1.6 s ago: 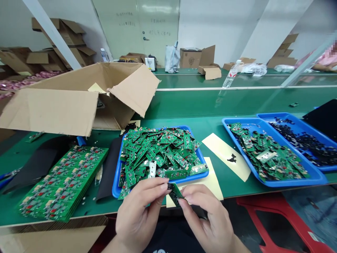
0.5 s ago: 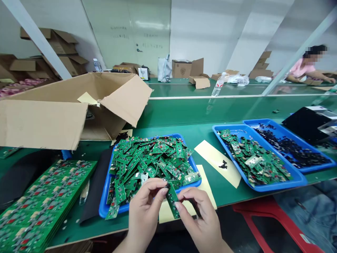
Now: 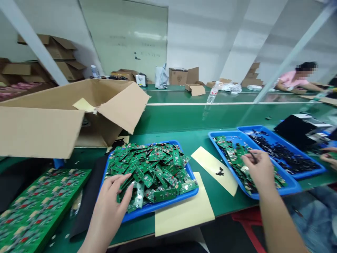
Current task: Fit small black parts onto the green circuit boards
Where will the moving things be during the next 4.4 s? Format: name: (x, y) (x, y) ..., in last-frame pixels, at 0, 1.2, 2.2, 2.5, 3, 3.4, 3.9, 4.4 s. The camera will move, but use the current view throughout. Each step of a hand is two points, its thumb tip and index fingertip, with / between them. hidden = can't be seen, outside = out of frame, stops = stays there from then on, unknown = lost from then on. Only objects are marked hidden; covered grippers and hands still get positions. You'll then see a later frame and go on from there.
small green circuit board: hidden (130, 204) (155, 220) (155, 214) (151, 216) (150, 222) (155, 229) (153, 228)
black adhesive strip: hidden (195, 203) (178, 208) (176, 212) (177, 216) (178, 216) (189, 208) hidden
left hand: (133, 185)/(132, 177) (127, 194)/(138, 184) (162, 208)/(162, 198) (168, 212)/(168, 209) (164, 212)/(165, 216) (163, 215)/(165, 219) (164, 213)/(169, 207) (158, 207)/(165, 194)
right hand: (241, 154)/(248, 154) (187, 200)/(184, 195) (177, 208)/(175, 188) (176, 212)/(171, 200) (175, 217)/(168, 201) (189, 205)/(173, 202) (184, 203)/(178, 204) (180, 214)/(169, 204)

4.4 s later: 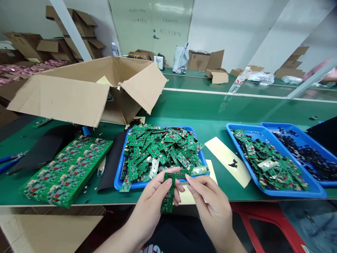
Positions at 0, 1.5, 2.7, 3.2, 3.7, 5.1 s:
small green circuit board: (168, 193) (172, 194) (178, 184) (175, 181) (172, 182) (173, 184)
black adhesive strip: hidden (190, 185) (184, 179) (186, 188) (177, 186) (178, 179)
left hand: (174, 177)/(180, 168) (176, 177)/(183, 171) (182, 183)/(186, 197) (173, 186)/(183, 170) (172, 186)/(175, 175) (170, 180)/(178, 174)
right hand: (194, 187)/(186, 175) (183, 182)/(179, 188) (186, 191)/(169, 185) (196, 173)/(180, 175) (184, 194)/(182, 191) (186, 178)/(181, 182)

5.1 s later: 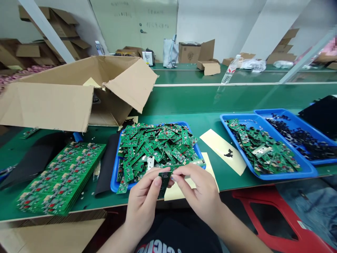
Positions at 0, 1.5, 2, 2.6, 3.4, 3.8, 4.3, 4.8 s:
small green circuit board: (164, 183) (173, 187) (169, 192) (170, 191) (172, 205) (164, 200) (172, 210) (162, 186)
black adhesive strip: (170, 176) (178, 189) (179, 197) (173, 197) (176, 203) (168, 200) (176, 209) (165, 185)
left hand: (161, 178)/(170, 172) (167, 189)/(173, 186) (162, 190)/(169, 193) (163, 191)/(171, 194) (168, 203)/(174, 210) (161, 196)/(166, 204) (168, 207)/(172, 216) (161, 191)/(157, 183)
right hand: (177, 175)/(172, 180) (180, 198)/(183, 206) (183, 202)/(188, 209) (181, 216)/(181, 231) (182, 192)/(183, 204) (187, 206)/(192, 216) (182, 201)/(184, 208) (171, 196)/(175, 205)

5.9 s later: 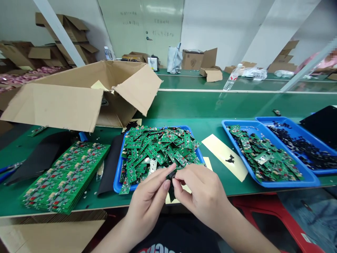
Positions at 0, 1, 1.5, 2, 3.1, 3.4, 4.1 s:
small green circuit board: (172, 186) (171, 197) (219, 160) hidden hidden hidden hidden
left hand: (169, 182)/(181, 167) (177, 180)/(183, 187) (178, 196)/(183, 186) (189, 202)/(193, 192) (159, 204)/(161, 228) (150, 203)/(154, 215) (171, 200)/(170, 209)
right hand: (177, 177)/(177, 188) (174, 179)/(171, 174) (226, 148)/(223, 153) (265, 133)/(268, 133) outside/(169, 204) outside/(150, 233) (174, 201)/(169, 204)

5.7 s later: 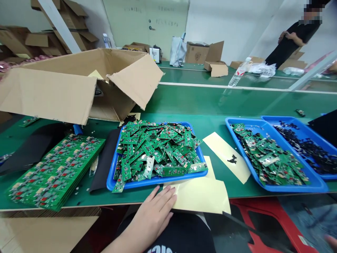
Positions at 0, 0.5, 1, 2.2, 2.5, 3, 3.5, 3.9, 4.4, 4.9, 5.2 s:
small green circuit board: (174, 171) (174, 171) (174, 171) (167, 198) (172, 206) (175, 210) (175, 209) (175, 210) (173, 205) (173, 204) (176, 203)
long black adhesive strip: hidden hidden hidden (215, 183) (190, 189) (197, 192) (214, 181) (215, 181) (215, 188) (222, 170) (225, 173)
wide yellow backing sheet: (200, 195) (196, 194) (204, 185) (206, 190) stops
left hand: (170, 210)/(180, 199) (187, 209)/(192, 195) (203, 206)/(202, 188) (175, 177)/(174, 172) (180, 190)/(181, 175) (181, 188)/(179, 192) (180, 193)/(184, 201) (182, 191)/(186, 194) (180, 184)/(181, 199) (179, 187)/(183, 204) (183, 191)/(181, 217)

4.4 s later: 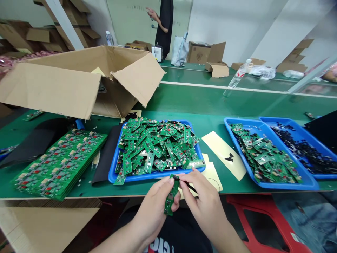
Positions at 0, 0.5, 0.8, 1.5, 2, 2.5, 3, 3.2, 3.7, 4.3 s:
small green circuit board: (172, 195) (172, 194) (174, 193) (168, 175) (165, 176) (161, 180) (164, 182) (166, 187) (166, 187) (169, 188)
long black adhesive strip: (211, 180) (218, 164) (220, 166) (190, 176) (173, 186) (180, 216) (170, 186) (171, 189) (193, 187) (173, 181)
left hand: (179, 176)/(179, 190) (177, 179)/(181, 195) (181, 183)/(179, 206) (169, 183)/(178, 165) (163, 184)/(172, 177) (158, 181)/(167, 175) (164, 188)/(167, 175) (169, 194)/(170, 179) (165, 194)/(172, 176) (169, 183)/(181, 183)
right hand: (184, 184)/(178, 184) (188, 178)/(180, 182) (186, 180)/(179, 185) (202, 207)/(194, 192) (176, 191)/(169, 174) (178, 184)/(172, 185) (175, 191)/(177, 192) (173, 192)/(176, 194) (179, 183)/(173, 182) (186, 177)/(178, 179)

